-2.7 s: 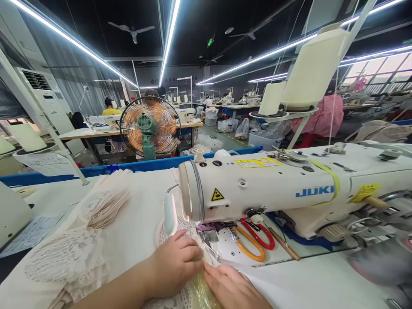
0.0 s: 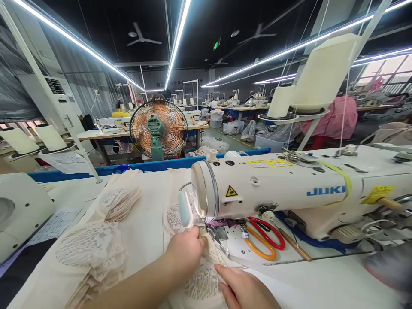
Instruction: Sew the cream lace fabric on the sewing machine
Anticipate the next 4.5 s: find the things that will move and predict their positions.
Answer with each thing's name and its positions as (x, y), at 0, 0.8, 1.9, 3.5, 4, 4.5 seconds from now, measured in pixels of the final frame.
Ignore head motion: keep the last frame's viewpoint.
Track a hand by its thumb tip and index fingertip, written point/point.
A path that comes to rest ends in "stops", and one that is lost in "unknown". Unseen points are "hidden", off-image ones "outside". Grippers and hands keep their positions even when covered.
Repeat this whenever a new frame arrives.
cream lace fabric piece: (198, 270) (200, 268) (200, 253) (202, 241) (201, 245) (199, 239)
left hand: (195, 251)/(202, 243) (200, 241)/(201, 241) (198, 280)/(198, 230) (207, 257)/(211, 250) (218, 278)/(218, 281) (219, 298)/(217, 271)
right hand: (227, 282)/(212, 268) (226, 271)/(212, 257) (241, 289)/(219, 268) unknown

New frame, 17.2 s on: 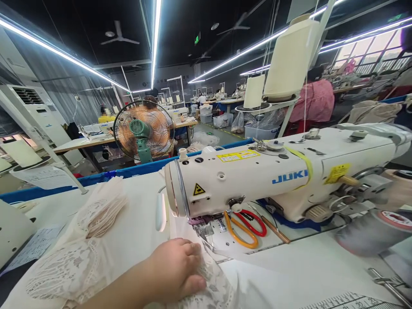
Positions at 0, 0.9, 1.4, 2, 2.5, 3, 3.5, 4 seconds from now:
cream lace fabric piece: (207, 288) (202, 268) (200, 262) (184, 262) (186, 268) (185, 277) (185, 270) (187, 279)
left hand: (206, 284)/(201, 271) (203, 269)/(199, 244) (208, 287)/(201, 244) (198, 289)/(205, 267) (190, 299)/(202, 286) (180, 276)/(188, 278) (203, 302)/(208, 271) (192, 268)/(201, 255)

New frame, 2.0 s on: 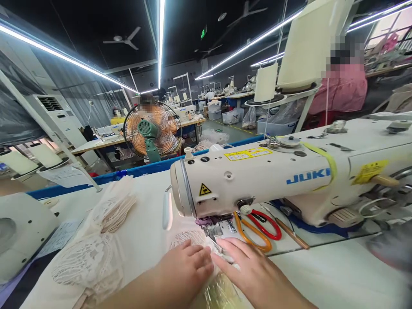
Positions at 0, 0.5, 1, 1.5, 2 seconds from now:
cream lace fabric piece: (192, 262) (194, 267) (193, 276) (194, 269) (195, 279)
left hand: (206, 289)/(214, 268) (199, 299)/(210, 286) (188, 275)/(196, 277) (212, 303)/(216, 272) (200, 268)/(209, 255)
right hand: (237, 268)/(217, 260) (235, 284)/(219, 282) (236, 287)/(231, 287) (238, 296)/(222, 282) (223, 285)/(210, 252)

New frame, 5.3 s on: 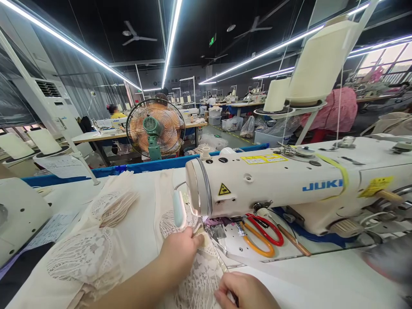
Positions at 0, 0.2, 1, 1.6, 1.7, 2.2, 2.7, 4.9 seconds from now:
cream lace fabric piece: (196, 268) (198, 268) (199, 268) (201, 263) (200, 260) (195, 247) (192, 246) (203, 258)
left hand: (189, 252)/(200, 238) (191, 250)/(201, 235) (195, 242)/(200, 233) (202, 301)/(194, 236) (198, 295)/(192, 232) (191, 260)/(189, 219) unknown

